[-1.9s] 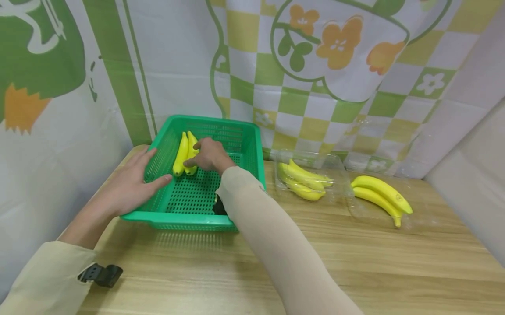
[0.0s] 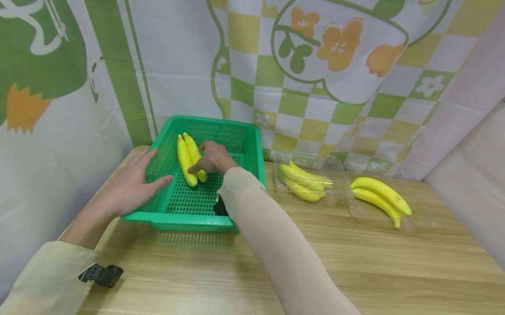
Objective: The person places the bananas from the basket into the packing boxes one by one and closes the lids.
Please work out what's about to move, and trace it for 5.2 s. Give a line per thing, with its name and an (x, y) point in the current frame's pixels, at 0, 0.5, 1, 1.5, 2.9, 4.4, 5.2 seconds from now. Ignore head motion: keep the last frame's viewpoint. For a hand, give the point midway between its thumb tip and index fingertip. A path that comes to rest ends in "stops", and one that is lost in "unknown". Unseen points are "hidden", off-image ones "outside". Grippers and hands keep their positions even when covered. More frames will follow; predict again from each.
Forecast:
pair of yellow bananas: (190, 160) (190, 161) (192, 144) (195, 130) (195, 128) (206, 116) (245, 117)
right hand: (190, 159) (195, 160) (195, 140) (199, 123) (197, 121) (210, 108) (247, 110)

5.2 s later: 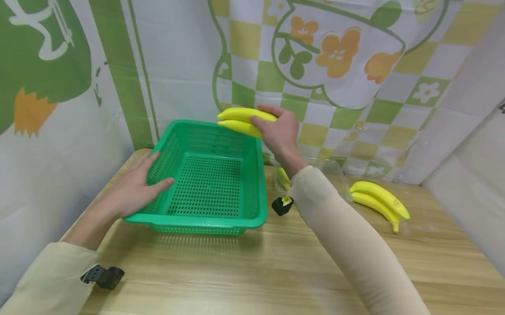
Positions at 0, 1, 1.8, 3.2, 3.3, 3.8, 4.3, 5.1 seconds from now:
pair of yellow bananas: (246, 121) (292, 133) (342, 148) (395, 175) (397, 176) (389, 191) (380, 198) (378, 199)
right hand: (248, 114) (292, 127) (341, 141) (391, 168) (392, 169) (386, 180) (376, 186) (375, 191)

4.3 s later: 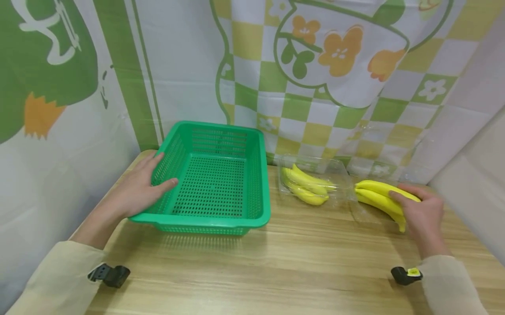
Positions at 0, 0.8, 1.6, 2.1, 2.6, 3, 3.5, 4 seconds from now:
pair of yellow bananas: (385, 198) (383, 198) (381, 205) (381, 207) (383, 207) stops
right hand: (381, 186) (380, 190) (380, 197) (384, 193) (387, 192) (389, 193) (392, 192) (397, 182)

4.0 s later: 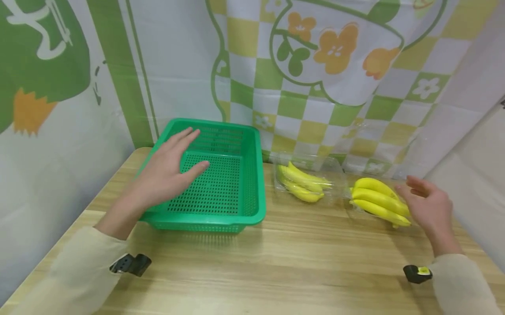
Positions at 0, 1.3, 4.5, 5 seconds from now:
clear plastic clamshell box: (385, 193) (385, 193) (369, 187) (368, 188)
left hand: (199, 146) (305, 144) (356, 176) (355, 193)
right hand: (391, 180) (411, 159) (388, 180) (389, 181)

